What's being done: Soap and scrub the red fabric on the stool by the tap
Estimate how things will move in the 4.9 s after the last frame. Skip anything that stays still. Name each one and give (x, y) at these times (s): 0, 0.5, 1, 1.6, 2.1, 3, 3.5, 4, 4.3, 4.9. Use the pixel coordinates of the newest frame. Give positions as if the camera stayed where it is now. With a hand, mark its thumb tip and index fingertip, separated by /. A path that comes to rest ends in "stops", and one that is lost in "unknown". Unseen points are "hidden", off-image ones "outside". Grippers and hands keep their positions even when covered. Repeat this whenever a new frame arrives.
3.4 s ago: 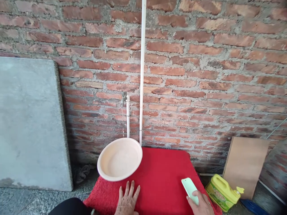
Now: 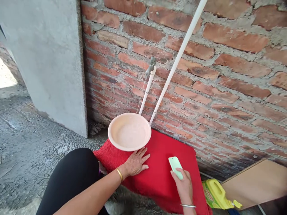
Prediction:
light green scrub brush: (176, 168) (169, 159) (168, 153) (178, 151) (170, 145) (201, 162) (203, 167) (202, 177) (208, 179) (210, 191)
left hand: (148, 167)/(150, 155) (145, 165)/(149, 155) (143, 164)/(148, 155) (142, 164)/(148, 155) (143, 165)/(149, 155) (142, 162)/(148, 155) (142, 161)/(147, 154) stops
right hand: (175, 170)/(177, 170) (168, 162)/(168, 161) (167, 157)/(168, 155) (176, 153)/(177, 152) (168, 148)/(169, 147) (197, 161)/(198, 163) (200, 165)/(201, 167) (206, 174)/(202, 174) (206, 179)/(204, 179) (211, 190)/(207, 190)

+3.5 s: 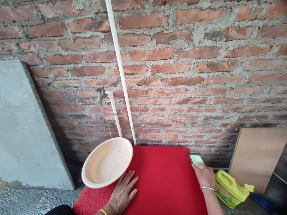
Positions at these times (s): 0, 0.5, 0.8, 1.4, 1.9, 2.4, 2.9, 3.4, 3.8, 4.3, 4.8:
light green scrub brush: (197, 162) (200, 174) (204, 175) (211, 188) (213, 194) (204, 187) (160, 186) (158, 196) (143, 206) (139, 202) (137, 200)
left hand: (134, 189)/(138, 177) (134, 188)/(138, 177) (133, 187)/(137, 177) (133, 187)/(136, 177) (134, 187)/(136, 177) (135, 189)/(138, 177) (138, 190)/(139, 177) (138, 190)/(140, 177) (134, 191)/(137, 180) (119, 204)/(127, 191) (115, 202)/(123, 189)
right hand: (193, 163)/(197, 163) (201, 169)/(199, 171) (201, 175)/(202, 176) (210, 186)/(210, 187) (211, 193)/(212, 195) (199, 188)/(203, 185) (156, 191)/(160, 186) (152, 204)/(159, 196) (139, 214)/(145, 201) (137, 212)/(140, 195) (133, 211)/(138, 197)

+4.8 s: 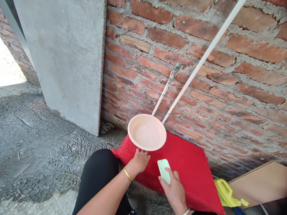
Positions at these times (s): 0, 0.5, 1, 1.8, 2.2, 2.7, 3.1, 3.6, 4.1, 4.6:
light green scrub brush: (165, 171) (162, 171) (165, 168) (165, 177) (184, 186) (192, 193) (178, 182) (170, 180) (179, 183) (189, 182)
left hand: (145, 164)/(150, 158) (146, 165)/(150, 158) (145, 165)/(150, 157) (150, 185)/(156, 159) (149, 183)/(156, 159) unknown
right hand: (163, 177)/(165, 169) (161, 176)/(162, 169) (163, 173)/(165, 167) (163, 183)/(165, 172) (180, 190)/(182, 182) (188, 194)/(191, 187) (175, 186)/(176, 178) (168, 184)/(169, 175) (177, 186)/(179, 179) (185, 184)/(187, 178)

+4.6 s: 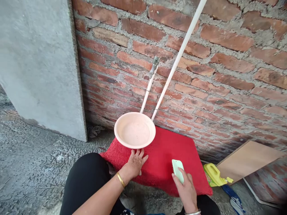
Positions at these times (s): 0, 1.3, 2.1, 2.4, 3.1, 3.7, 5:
light green scrub brush: (179, 171) (163, 156) (153, 154) (173, 157) (166, 156) (170, 152) (160, 146)
right hand: (175, 174)/(177, 168) (160, 160)/(163, 155) (151, 158)/(152, 151) (170, 158)/(173, 155) (164, 159)/(166, 154) (167, 153)/(170, 150) (157, 149)/(159, 145)

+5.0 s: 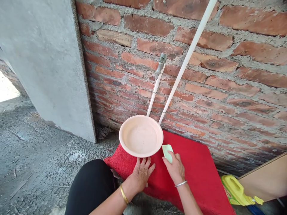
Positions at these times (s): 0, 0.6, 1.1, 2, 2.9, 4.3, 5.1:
light green scrub brush: (169, 154) (166, 151) (179, 157) (173, 160) (180, 169) (148, 169) (148, 177)
left hand: (150, 188)/(156, 164) (150, 186)/(155, 164) (151, 185)/(155, 164) (151, 186)/(156, 163) (149, 188)/(156, 164) (136, 166)/(139, 161) (130, 163)/(131, 160)
right hand: (165, 157)/(167, 152) (163, 154)/(165, 149) (175, 158)/(178, 155) (170, 163)/(172, 158) (177, 172)/(180, 167) (146, 176)/(147, 166) (146, 186)/(146, 174)

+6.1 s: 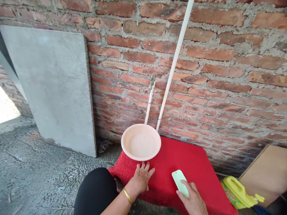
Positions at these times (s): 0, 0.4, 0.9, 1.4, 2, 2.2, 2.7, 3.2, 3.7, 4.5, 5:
light green scrub brush: (181, 183) (179, 175) (186, 174) (171, 165) (158, 164) (174, 164) (175, 167) (158, 166) (186, 168) (180, 171) (173, 171)
right hand: (180, 189)/(180, 181) (177, 179)/(178, 173) (183, 177)/(185, 173) (171, 170)/(171, 165) (158, 170)/(157, 163) (173, 169)/(174, 164) (174, 171)/(175, 167) (159, 172)/(158, 166) (184, 170)/(186, 168) (179, 175)/(179, 170) (172, 176)/(172, 171)

